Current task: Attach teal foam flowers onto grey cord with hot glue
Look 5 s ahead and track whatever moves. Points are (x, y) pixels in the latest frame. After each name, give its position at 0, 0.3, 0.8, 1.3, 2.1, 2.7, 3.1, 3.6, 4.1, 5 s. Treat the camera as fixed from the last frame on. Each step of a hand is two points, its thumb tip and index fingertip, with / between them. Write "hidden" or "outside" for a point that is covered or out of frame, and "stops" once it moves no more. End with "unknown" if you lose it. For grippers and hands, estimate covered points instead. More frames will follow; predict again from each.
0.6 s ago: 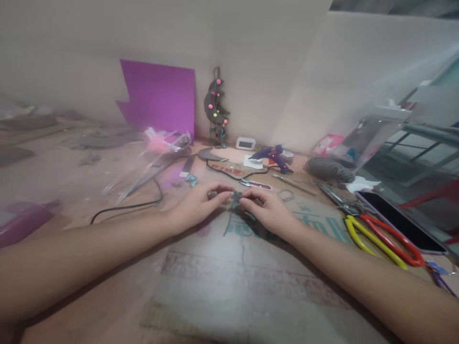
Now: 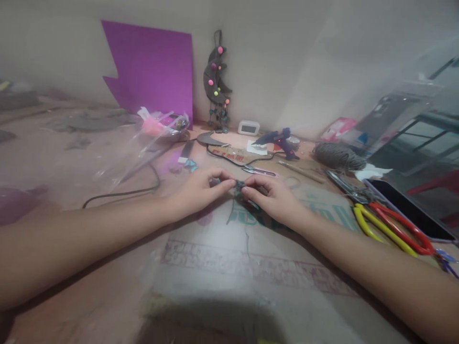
pink craft knife: (261, 171) (261, 171) (261, 171) (261, 171) (261, 171) (255, 173) (258, 173) (253, 181) (253, 188) (253, 191)
left hand: (234, 183)/(232, 189) (236, 184)/(234, 191) (236, 185)/(234, 191) (237, 189)/(236, 191) (234, 182)/(232, 188) (234, 185)/(233, 190) (233, 187)/(233, 192) (232, 190)/(234, 194) stops
right hand: (242, 191)/(241, 194) (243, 190)/(240, 192) (243, 190)/(242, 193) (242, 189)/(243, 194) (273, 158)/(268, 159) (267, 176)/(256, 169) (261, 175)/(248, 166) (255, 186)/(242, 177) (253, 190)/(241, 182) (254, 191)/(240, 185)

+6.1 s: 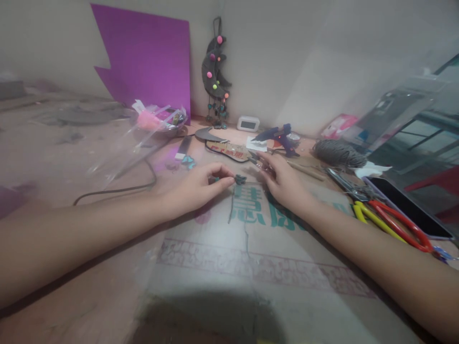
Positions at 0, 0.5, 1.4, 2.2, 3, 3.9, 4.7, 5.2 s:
teal foam flower: (240, 180) (242, 193) (238, 197) (238, 200) (235, 192) (241, 212) (235, 193) (233, 189)
loose length of grey cord: hidden hidden hidden (254, 183) (291, 180) (252, 188) (268, 172) (272, 179)
left hand: (233, 179)/(232, 183) (234, 190)/(237, 191) (235, 190)/(231, 196) (236, 192)/(231, 200) (238, 184)/(227, 195) (243, 202)/(233, 210) (236, 186)/(226, 194) (233, 182)/(224, 190)
right hand: (261, 171)/(254, 155) (244, 188)/(246, 199) (268, 172)/(267, 167) (268, 184)/(268, 187) (292, 161)/(277, 154) (262, 193)/(241, 181) (300, 167)/(296, 175) (340, 155)/(342, 165)

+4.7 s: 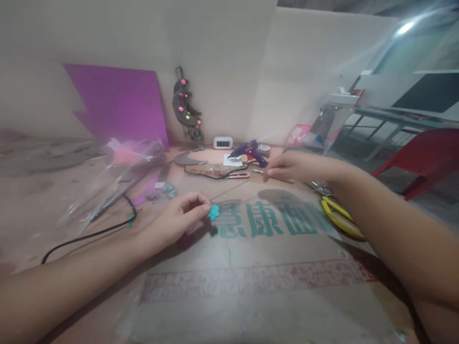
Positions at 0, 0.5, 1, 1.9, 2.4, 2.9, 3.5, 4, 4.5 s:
teal foam flower: (213, 212) (211, 208) (205, 200) (218, 225) (215, 214) (215, 214) (215, 214) (217, 217) (219, 220)
loose length of grey cord: (240, 186) (252, 189) (245, 193) (225, 205) (249, 185) (318, 140) hidden hidden hidden
left hand: (213, 205)/(206, 214) (209, 202)/(203, 211) (203, 196)/(198, 204) (216, 217)/(211, 227) (213, 206)/(209, 218) (214, 205)/(207, 218) (213, 206)/(207, 218) (213, 210)/(210, 220) (215, 214)/(210, 219)
right hand: (266, 177)/(267, 183) (301, 159)/(304, 167) (318, 157)/(324, 164) (222, 217)/(208, 200) (282, 140)/(277, 147) (332, 132)/(315, 133) (299, 151)/(298, 156) (266, 154)/(268, 149) (261, 156)/(263, 151)

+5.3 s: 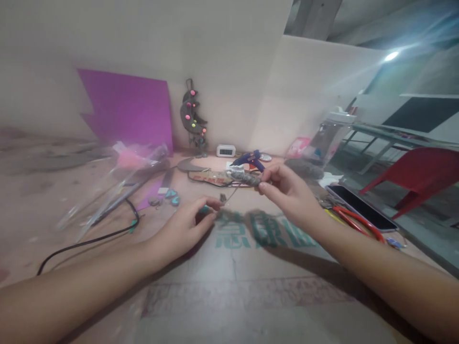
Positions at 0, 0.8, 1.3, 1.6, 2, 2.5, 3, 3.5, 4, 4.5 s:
small bundle of grey cord: (246, 178) (244, 187) (227, 208) (233, 215) (233, 213) (232, 218) (233, 216) (236, 216) (232, 197) (259, 203)
left hand: (215, 215)/(220, 210) (217, 221)/(226, 201) (219, 212)/(218, 193) (224, 225)/(225, 214) (221, 224)/(224, 213) (219, 222)/(224, 212) (217, 221)/(220, 212) (223, 228)/(224, 217) (213, 204)/(211, 191) (213, 205)/(215, 198)
right hand: (259, 185)/(265, 184) (254, 190)/(260, 192) (243, 214)/(248, 212) (239, 219)/(241, 201) (227, 227)/(229, 226) (232, 238)/(222, 203) (237, 219)/(233, 223) (229, 225)/(234, 227) (256, 178)/(259, 187) (278, 167)/(281, 172)

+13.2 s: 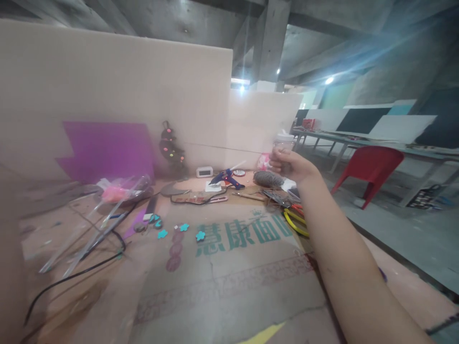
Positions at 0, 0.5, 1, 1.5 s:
small bundle of grey cord: (280, 159) (280, 161) (242, 152) (234, 157)
right hand: (275, 156)/(279, 154) (280, 158)/(285, 156) (230, 157)/(229, 153) (221, 166)/(228, 163)

